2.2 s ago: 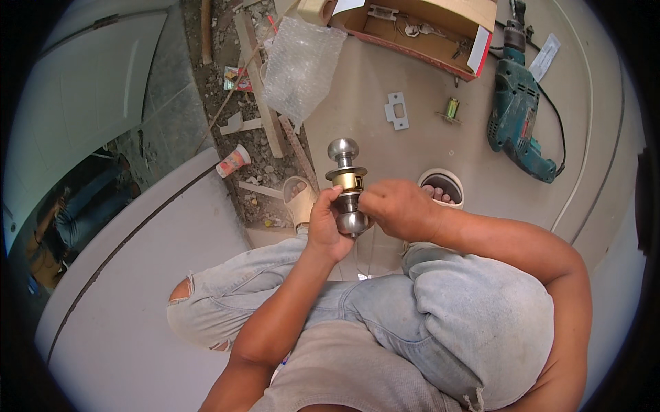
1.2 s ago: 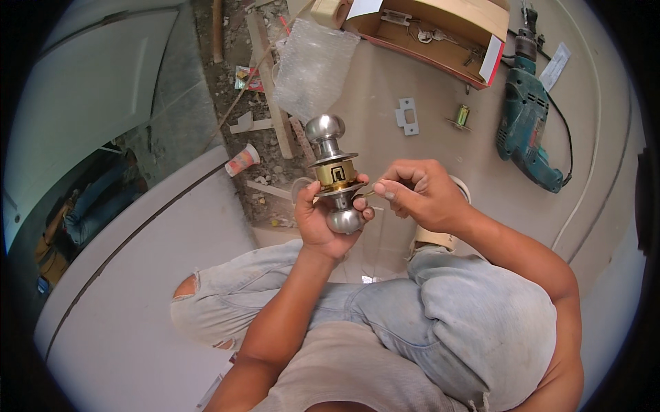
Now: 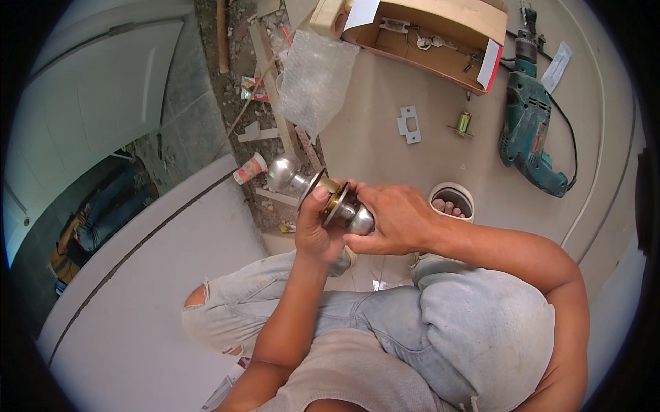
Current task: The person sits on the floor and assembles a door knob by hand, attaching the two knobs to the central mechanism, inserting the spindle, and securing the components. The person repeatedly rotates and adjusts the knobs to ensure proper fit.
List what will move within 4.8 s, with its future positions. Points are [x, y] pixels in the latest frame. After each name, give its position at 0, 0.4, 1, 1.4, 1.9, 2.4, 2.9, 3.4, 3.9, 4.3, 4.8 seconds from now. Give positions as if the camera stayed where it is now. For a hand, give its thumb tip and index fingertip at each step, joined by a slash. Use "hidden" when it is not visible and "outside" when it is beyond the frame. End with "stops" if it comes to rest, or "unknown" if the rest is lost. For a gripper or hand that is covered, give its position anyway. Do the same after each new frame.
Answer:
silver and brass door knob assembly: [324, 197] [316, 203] [320, 206] [318, 206] [319, 208] [318, 207] [322, 208] [333, 209] [352, 209] [383, 234] [386, 239]
left hand: [320, 192]/[339, 182] [309, 194]/[326, 188] [305, 203]/[331, 192] [307, 207]/[329, 193] [311, 198]/[327, 194] [309, 199]/[325, 192] [322, 203]/[333, 188] [338, 204]/[345, 195] [363, 200]/[367, 205] [401, 235]/[397, 246] [402, 245]/[387, 246]
right hand: [354, 239]/[366, 205] [350, 241]/[355, 205] [350, 243]/[360, 216] [347, 239]/[357, 228] [353, 245]/[361, 208] [353, 244]/[357, 205] [354, 247]/[359, 207] [358, 247]/[362, 208] [377, 235]/[383, 222] [387, 181]/[376, 192] [374, 192]/[400, 211]

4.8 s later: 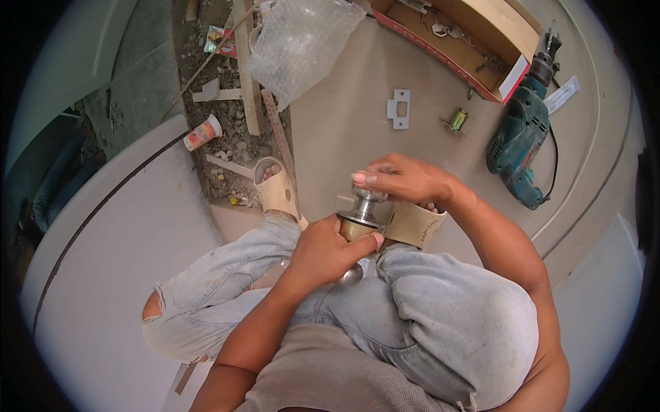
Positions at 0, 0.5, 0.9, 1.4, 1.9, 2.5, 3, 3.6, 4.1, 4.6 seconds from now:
silver and brass door knob assembly: [358, 231] [358, 230] [357, 228] [355, 233] [354, 232] [353, 232] [353, 233] [353, 233] [354, 233] [345, 193]
left hand: [375, 239]/[355, 235] [375, 235]/[363, 241] [373, 237]/[361, 238] [372, 239]/[360, 241] [371, 238]/[354, 241] [371, 237]/[353, 240] [370, 237]/[354, 242] [368, 238]/[357, 238] [369, 238]/[359, 239] [292, 181]/[323, 182]
right hand: [353, 180]/[375, 201] [357, 177]/[360, 195] [355, 179]/[366, 196] [351, 183]/[374, 202] [348, 180]/[373, 202] [341, 178]/[371, 196] [340, 180]/[378, 198] [338, 180]/[375, 194] [340, 181]/[375, 197] [373, 148]/[384, 181]

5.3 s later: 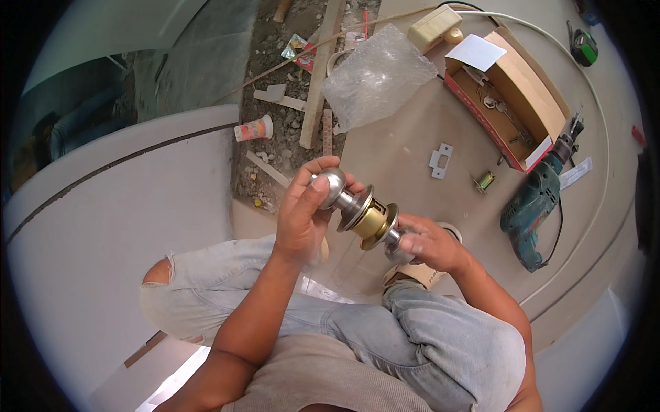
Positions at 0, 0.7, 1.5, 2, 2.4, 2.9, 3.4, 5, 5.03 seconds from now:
silver and brass door knob assembly: [368, 219] [350, 241] [368, 206] [367, 214] [358, 208] [347, 201] [343, 201] [342, 208] [342, 208]
left hand: [320, 175]/[335, 162] [299, 191]/[326, 182] [356, 212]/[361, 182] [369, 226]/[361, 182] [356, 214]/[352, 176] [336, 192]/[338, 173] [319, 196]/[339, 167] [316, 211]/[337, 168] [316, 211]/[337, 168]
right hand: [398, 239]/[384, 241] [376, 273]/[361, 268] [372, 262]/[375, 249] [369, 267]/[372, 231] [374, 256]/[368, 231] [368, 254]/[373, 237] [358, 264]/[385, 232] [367, 268]/[381, 256] [367, 268]/[382, 255]

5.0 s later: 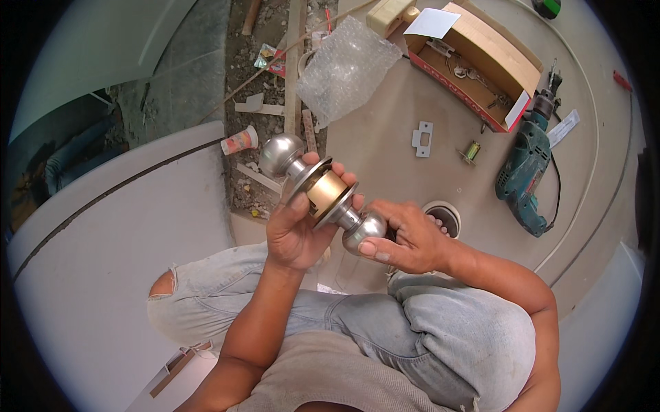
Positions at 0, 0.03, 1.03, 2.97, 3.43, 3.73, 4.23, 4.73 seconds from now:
silver and brass door knob assembly: [325, 193] [325, 193] [325, 185] [329, 189] [331, 183] [330, 182] [360, 231] [363, 256]
left hand: [299, 198]/[314, 155] [299, 198]/[314, 155] [297, 187]/[315, 149] [302, 194]/[318, 150] [307, 185]/[320, 146] [306, 184]/[320, 148] [361, 225]/[376, 205] [383, 262]/[379, 238]
right hand: [359, 249]/[375, 237] [360, 249]/[375, 236] [364, 232]/[371, 235] [380, 216]/[372, 247] [382, 212]/[368, 240] [377, 217]/[365, 237] [413, 189]/[388, 173] [399, 228]/[374, 207]

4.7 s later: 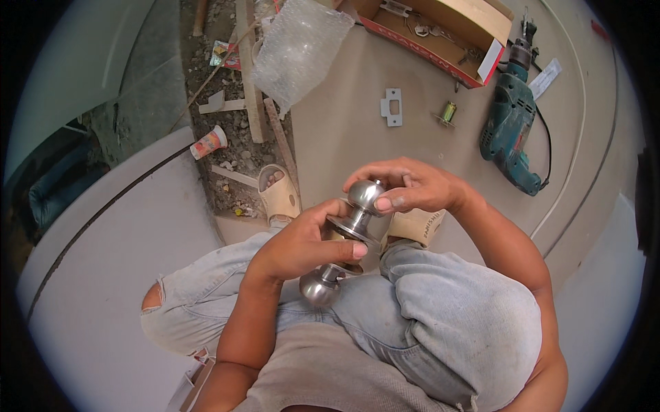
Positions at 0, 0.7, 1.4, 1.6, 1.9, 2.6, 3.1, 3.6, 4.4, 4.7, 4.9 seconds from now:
silver and brass door knob assembly: [343, 245] [344, 245] [346, 244] [346, 242] [346, 242] [347, 229] [332, 191] [361, 211] [363, 208] stops
left hand: [365, 250]/[359, 223] [356, 249]/[360, 221] [357, 247]/[360, 219] [359, 245]/[359, 218] [363, 243]/[360, 219] [360, 232]/[358, 202] [327, 203]/[307, 165] [272, 208]/[308, 178] [320, 224]/[330, 179] [353, 253]/[335, 178] [357, 247]/[337, 177]
right hand: [376, 211]/[348, 191] [381, 206]/[348, 188] [388, 214]/[348, 183] [388, 212]/[346, 180] [383, 211]/[347, 181] [371, 191]/[345, 165] [360, 232]/[350, 197] [409, 236]/[394, 219] [414, 216]/[402, 191] [415, 216]/[403, 195] [414, 214]/[408, 195]

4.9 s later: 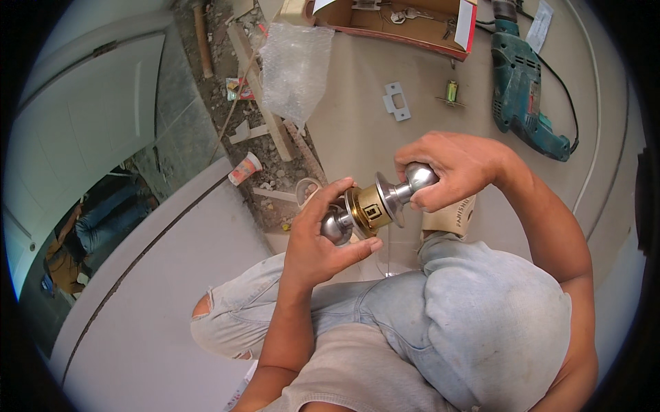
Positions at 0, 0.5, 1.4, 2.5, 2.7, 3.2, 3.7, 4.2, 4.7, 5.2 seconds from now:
silver and brass door knob assembly: [373, 205] [372, 195] [358, 181] [372, 176] [365, 168] [349, 159] [354, 160] [355, 163] [359, 165] [355, 160]
left hand: [378, 246]/[349, 182] [343, 204]/[370, 199] [317, 184]/[379, 195] [396, 227]/[383, 200] [392, 216]/[378, 196] [378, 203]/[366, 191] [386, 206]/[369, 187] [387, 208]/[367, 187] [390, 210]/[369, 183] [383, 208]/[374, 191]
right hand: [424, 205]/[423, 186] [385, 146]/[391, 154] [367, 167]/[376, 196] [389, 203]/[365, 182] [379, 184]/[365, 179] [397, 131]/[375, 169] [405, 120]/[385, 161] [397, 120]/[382, 166] [400, 123]/[384, 164] [406, 119]/[383, 159]

